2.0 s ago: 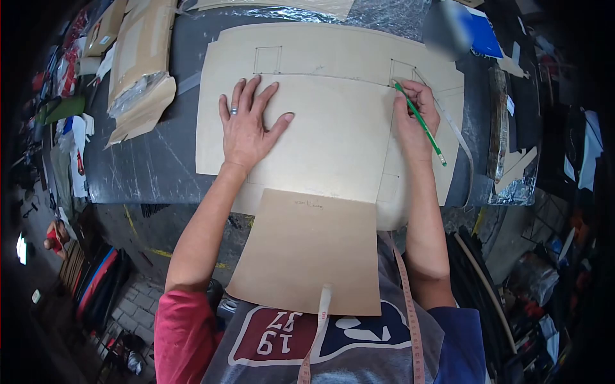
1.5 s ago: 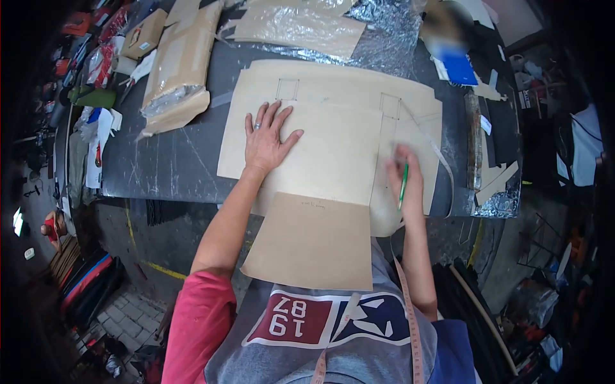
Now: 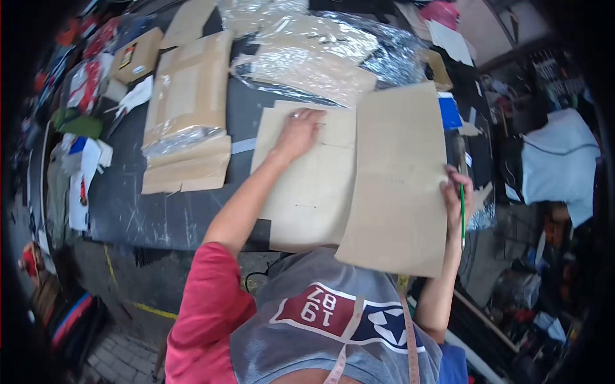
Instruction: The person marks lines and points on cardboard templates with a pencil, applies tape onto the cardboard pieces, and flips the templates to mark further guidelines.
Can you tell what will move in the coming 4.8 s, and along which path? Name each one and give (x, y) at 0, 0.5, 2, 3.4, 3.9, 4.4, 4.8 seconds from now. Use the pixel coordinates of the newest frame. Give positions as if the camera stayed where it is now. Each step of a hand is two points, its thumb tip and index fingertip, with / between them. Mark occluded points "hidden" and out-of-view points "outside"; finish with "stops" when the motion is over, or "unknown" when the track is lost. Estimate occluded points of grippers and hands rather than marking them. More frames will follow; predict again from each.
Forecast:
green pencil: (462, 215) (463, 126) (440, 177) hidden hidden hidden hidden
narrow brown cardboard template: (399, 178) (411, 85) (387, 79) stops
large notched cardboard template: (317, 173) (351, 167) (392, 122) (347, 173) stops
left hand: (318, 129)/(322, 112) (333, 132)/(331, 100) (296, 166)/(314, 156) (321, 237)/(318, 207) (319, 235)/(318, 210) unknown
right hand: (445, 184)/(452, 175) (449, 103)/(457, 99) (439, 190)/(447, 183) unknown

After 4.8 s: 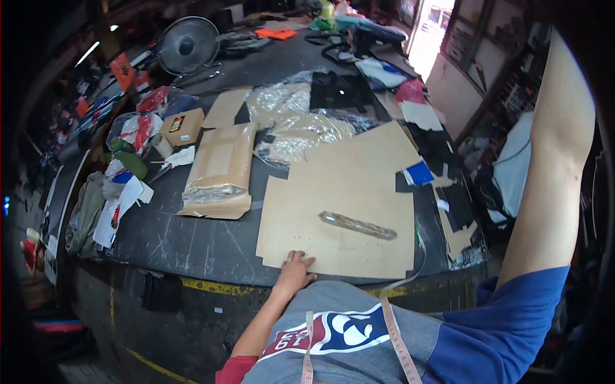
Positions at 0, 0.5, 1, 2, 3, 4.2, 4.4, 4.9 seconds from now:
large notched cardboard template: (336, 223) (336, 223) (336, 223) (336, 223) (336, 223) (371, 168) (370, 169) (356, 178)
plastic-wrapped metal bar weight: (357, 226) (357, 226) (357, 226) (357, 226) (353, 224) (448, 233) (441, 245) (439, 227)
roll of white tape: hidden hidden hidden hidden (381, 226) (461, 266) (453, 276) (455, 259)
left hand: (315, 278)/(314, 260) (313, 279)/(312, 259) (309, 274)/(310, 252) (292, 177)/(304, 113) (338, 275)/(343, 259) (348, 146)/(345, 142) (348, 144)/(345, 139) (323, 165)/(319, 161)

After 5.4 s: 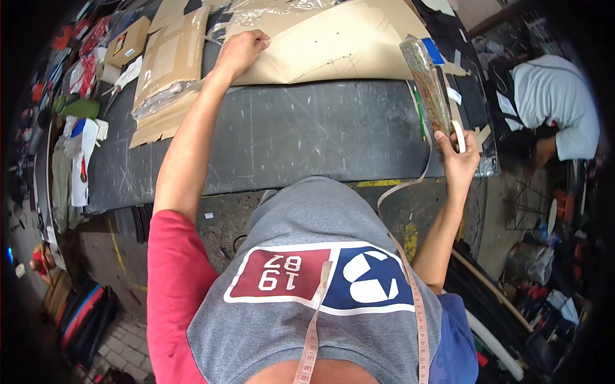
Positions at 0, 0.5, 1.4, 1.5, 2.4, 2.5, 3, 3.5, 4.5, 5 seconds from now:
large notched cardboard template: (322, 48) (330, 46) (331, 50) (330, 51) (328, 53) (328, 52) (327, 50) (326, 54) (329, 60) (317, 64)
plastic-wrapped metal bar weight: (428, 86) (426, 102) (437, 122) (435, 120) (394, 135) (391, 138) (390, 124) (389, 122) (387, 131) (385, 134)
roll of white tape: (458, 136) (456, 148) (457, 166) (456, 166) (423, 167) (419, 167) (412, 152) (411, 151) (411, 159) (423, 170)
left hand: (267, 41)/(264, 37) (297, 28)/(296, 24) (299, 31)/(298, 27) (298, 33)/(297, 28) (297, 43)/(293, 42) (297, 42)/(293, 42) (294, 39)/(291, 38) (300, 42)/(296, 40) (304, 53)/(300, 52) (302, 86)/(303, 78)
right hand: (438, 133)/(450, 141) (436, 143)/(449, 152) (440, 159)/(451, 169) (439, 159)/(450, 169) (407, 166)/(419, 171) (403, 167)/(415, 170) (398, 152)/(411, 153) (397, 153)/(411, 152) (398, 160)/(410, 161) (404, 171)/(417, 175)

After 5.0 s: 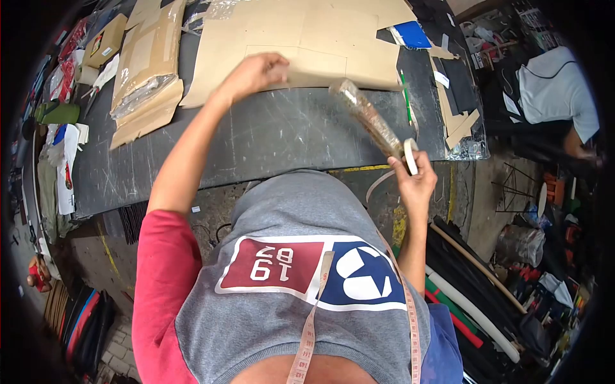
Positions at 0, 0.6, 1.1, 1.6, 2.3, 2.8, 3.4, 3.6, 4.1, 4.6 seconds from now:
large notched cardboard template: (298, 50) (300, 90) (296, 95) stops
plastic-wrapped metal bar weight: (370, 120) (292, 75) (288, 73) (299, 76) stops
roll of white tape: (410, 156) (329, 83) (325, 72) (362, 92) (309, 143) (301, 140) (308, 145) (299, 140) (311, 139) (313, 154)
left hand: (281, 73)/(283, 65) (284, 143)/(297, 125) (267, 165)/(266, 143) (227, 155)/(221, 140) (295, 132)/(301, 122) (281, 129)/(289, 124) (287, 135)/(295, 129) (282, 132)/(291, 124) (292, 152)/(294, 143) (295, 161)/(293, 155)
right hand: (391, 157)/(404, 161) (325, 90)/(335, 79) (318, 84)/(326, 73) (349, 97)/(350, 94) (319, 143)/(307, 143) (316, 150)/(303, 146) (322, 154)/(311, 151) (308, 161)/(302, 154) (299, 161)/(298, 150) (301, 173)/(304, 167)

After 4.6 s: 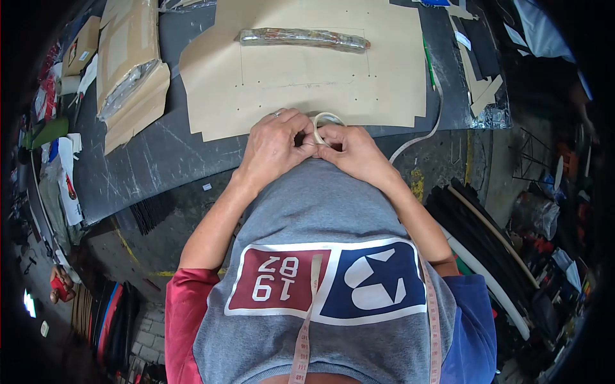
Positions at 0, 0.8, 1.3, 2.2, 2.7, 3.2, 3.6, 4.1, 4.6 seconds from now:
roll of white tape: (329, 129) (323, 127) (322, 128) (417, 88) (394, 73) (393, 73) (394, 73) (414, 86) (394, 93)
left hand: (308, 140)/(305, 132) (310, 139)/(309, 129) (312, 140)/(310, 131) (343, 79)/(340, 71) (349, 73)/(342, 69) (350, 75)/(338, 66) (346, 76)/(335, 63) (352, 76)/(334, 64) (353, 74)/(344, 64)
right hand: (316, 152)/(319, 144) (320, 142)/(317, 144) (325, 137)/(328, 143) (410, 86)/(407, 91) (363, 74)/(375, 73) (357, 77)/(373, 72) (365, 73)/(375, 71) (413, 69)/(399, 74) (409, 70)/(393, 97)

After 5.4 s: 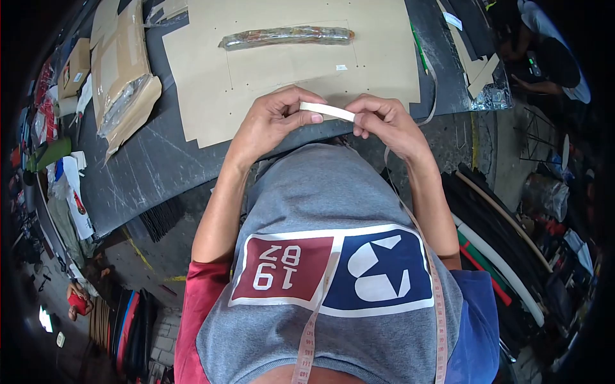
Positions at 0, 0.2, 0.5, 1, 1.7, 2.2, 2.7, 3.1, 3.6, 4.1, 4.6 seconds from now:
roll of white tape: (327, 111) (325, 115) (326, 120) (327, 125) (335, 116) (327, 121) (320, 126) (320, 131) (356, 105) (371, 92) (371, 91)
small piece of white tape: hidden hidden hidden hidden hidden hidden hidden hidden (288, 125) (249, 81) (248, 83)
left hand: (320, 119)/(323, 104) (319, 123)/(323, 107) (321, 130)/(325, 113) (317, 136)/(323, 121) (314, 127)/(315, 116) (310, 131)/(308, 120) (307, 136)/(306, 128) (309, 145)/(305, 137) (282, 135)/(275, 129) (244, 83)/(240, 84) (241, 80)/(235, 82)
right hand: (351, 117)/(341, 122) (353, 121)/(341, 123) (353, 127)/(343, 130) (353, 128)/(342, 131) (330, 141)/(334, 138) (324, 141)/(331, 138) (317, 143)/(323, 142) (325, 137)/(325, 143) (357, 112)/(354, 125) (342, 103)/(359, 100) (342, 102)/(358, 100)

